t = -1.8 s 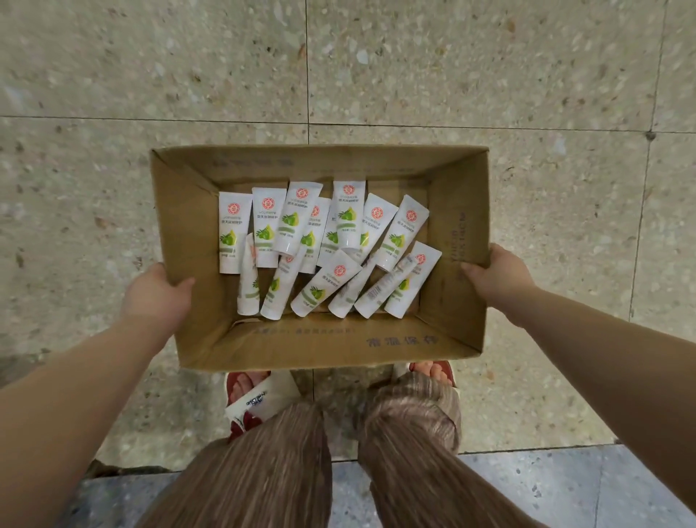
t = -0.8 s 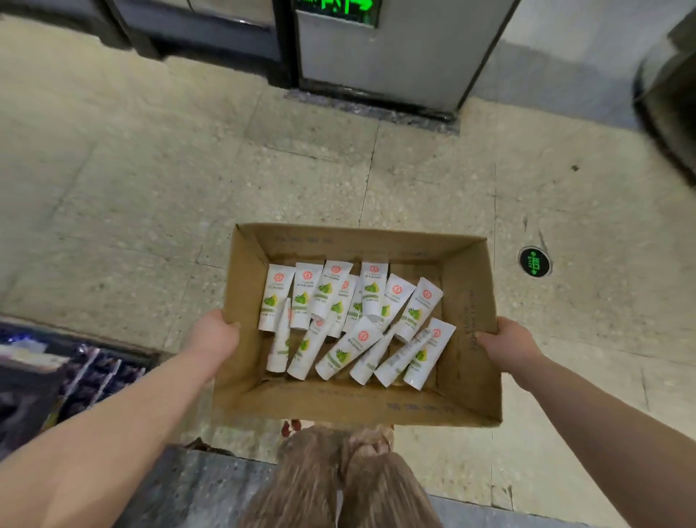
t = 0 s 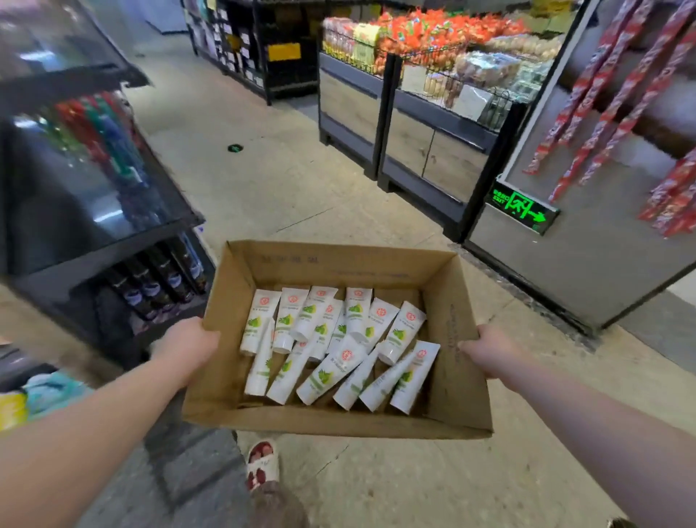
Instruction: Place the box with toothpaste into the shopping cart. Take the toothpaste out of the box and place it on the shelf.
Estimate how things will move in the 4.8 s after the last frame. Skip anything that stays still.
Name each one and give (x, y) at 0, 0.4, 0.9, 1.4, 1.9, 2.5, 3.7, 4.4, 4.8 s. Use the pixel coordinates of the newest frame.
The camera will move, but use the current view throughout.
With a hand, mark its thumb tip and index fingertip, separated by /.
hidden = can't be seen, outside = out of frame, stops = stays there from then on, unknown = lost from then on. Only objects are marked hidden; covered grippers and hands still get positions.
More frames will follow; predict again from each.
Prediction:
open cardboard box: (339, 341) (171, 441) outside hidden hidden outside outside outside outside
white and green toothpaste tube: (312, 314) (312, 314) (312, 314) (312, 314) (312, 314) (312, 314) (312, 314) (312, 314) outside
white and green toothpaste tube: (358, 312) (358, 312) (358, 312) (358, 312) (358, 312) (358, 312) (358, 312) (358, 312) outside
left hand: (218, 324)/(210, 329) outside unknown
right hand: (457, 339)/(462, 341) (316, 367)/(323, 364) outside outside outside outside outside outside outside

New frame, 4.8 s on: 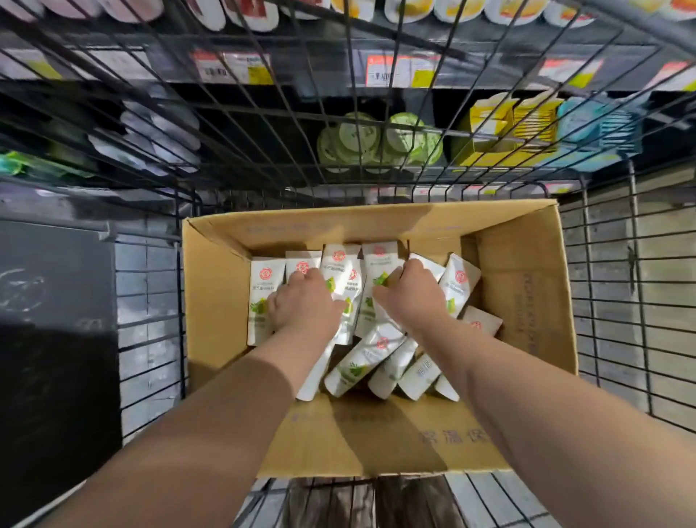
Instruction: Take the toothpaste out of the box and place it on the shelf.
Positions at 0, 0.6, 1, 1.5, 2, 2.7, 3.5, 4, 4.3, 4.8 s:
white and green toothpaste tube: (336, 272) (346, 296) hidden hidden hidden hidden hidden hidden hidden hidden
white and green toothpaste tube: (381, 274) (403, 292) (478, 429) hidden hidden hidden hidden hidden hidden hidden
left hand: (342, 294)/(310, 273) (336, 311)/(318, 282) (347, 333)/(316, 312) unknown
right hand: (376, 287)/(395, 281) (389, 301)/(402, 283) (390, 317)/(402, 287) unknown

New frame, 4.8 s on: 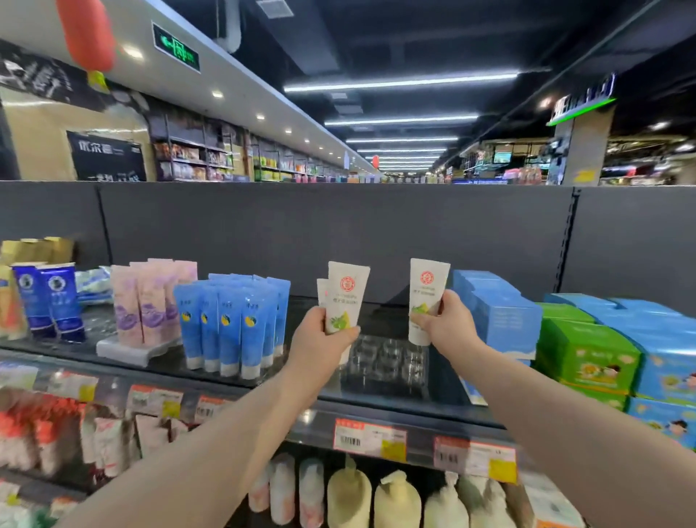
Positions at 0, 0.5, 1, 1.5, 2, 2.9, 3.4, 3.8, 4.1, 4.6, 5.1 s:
white and green toothpaste tube: (345, 304) (360, 290) (362, 286) (365, 290) (377, 302) (390, 307) (391, 312) (393, 316) stops
white and green toothpaste tube: (426, 299) (420, 308) (417, 310) (412, 312) (415, 317) (412, 324) stops
left hand: (356, 325)/(346, 309) (372, 306)/(364, 295) (375, 303)/(369, 291) (378, 305)/(372, 292) (388, 319)/(380, 301) (397, 335)/(393, 315) (401, 342)/(397, 324) (389, 330)/(395, 317) (380, 303)/(376, 282) (372, 310)/(360, 268) (378, 468)/(377, 386)
right hand: (415, 311)/(426, 304) (412, 322)/(424, 316) (414, 325)/(427, 310) (414, 328)/(425, 316) (412, 332)/(424, 325) (402, 284)/(392, 278) (401, 291)/(392, 287) (402, 293)/(393, 292) (398, 282)/(389, 265) (400, 307)/(399, 280) (441, 511)/(461, 442)

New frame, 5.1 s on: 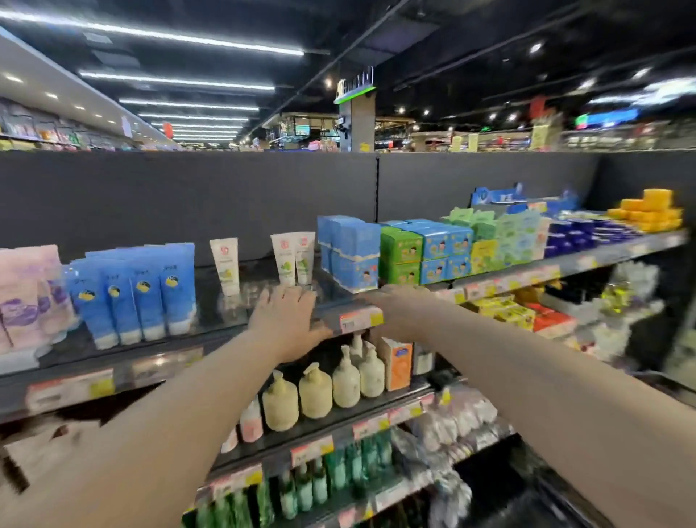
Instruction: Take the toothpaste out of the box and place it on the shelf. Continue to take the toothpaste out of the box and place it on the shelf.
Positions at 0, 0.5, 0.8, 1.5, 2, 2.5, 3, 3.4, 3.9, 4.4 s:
left hand: (333, 324)/(313, 288) (586, 393)/(551, 333) outside outside outside outside outside outside outside outside
right hand: (370, 328)/(368, 299) (678, 424)/(667, 376) outside outside outside outside outside outside outside outside

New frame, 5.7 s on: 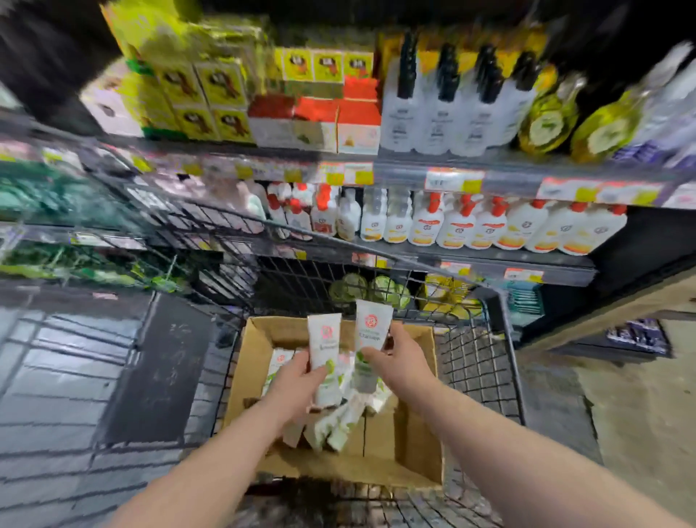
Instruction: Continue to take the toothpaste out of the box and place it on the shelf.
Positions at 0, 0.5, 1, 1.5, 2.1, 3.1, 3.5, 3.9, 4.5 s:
white and green toothpaste tube: (325, 357) (146, 330) hidden hidden hidden outside outside outside outside
white and green toothpaste tube: (370, 344) (223, 285) hidden hidden hidden hidden outside outside outside
left hand: (327, 363)/(329, 354) (137, 350)/(145, 334) unknown
right hand: (364, 348)/(372, 327) (210, 292)/(217, 248) unknown

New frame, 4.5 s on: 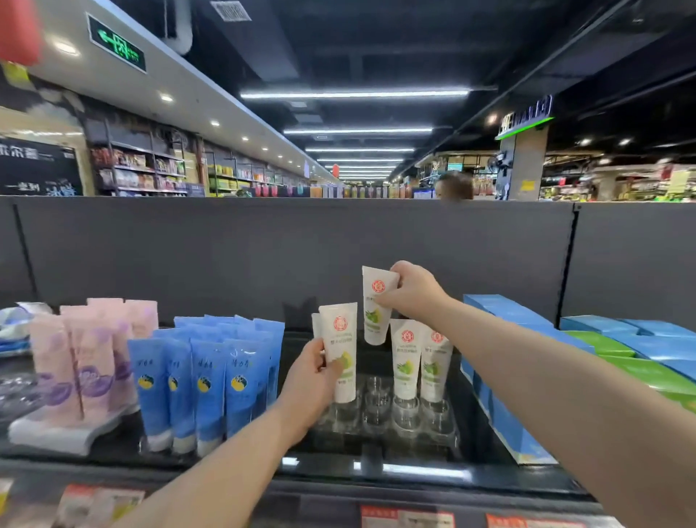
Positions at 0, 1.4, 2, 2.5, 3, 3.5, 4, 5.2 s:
white and green toothpaste tube: (340, 351) (334, 352) (331, 353) (342, 345) (352, 328) (350, 347) (355, 310) (353, 354)
white and green toothpaste tube: (377, 304) (373, 350) (377, 356) stops
left hand: (343, 357)/(341, 337) (335, 360)/(333, 342) (334, 360)/(332, 343) (343, 352)/(346, 327) (363, 416)/(350, 388) (359, 417)/(350, 388) stops
right hand: (378, 295)/(382, 282) (373, 338)/(376, 325) (381, 341)/(377, 330) (349, 323)/(339, 303) (347, 304)/(346, 302) (345, 325)/(349, 320) (351, 286)/(356, 284) (352, 334)/(356, 329)

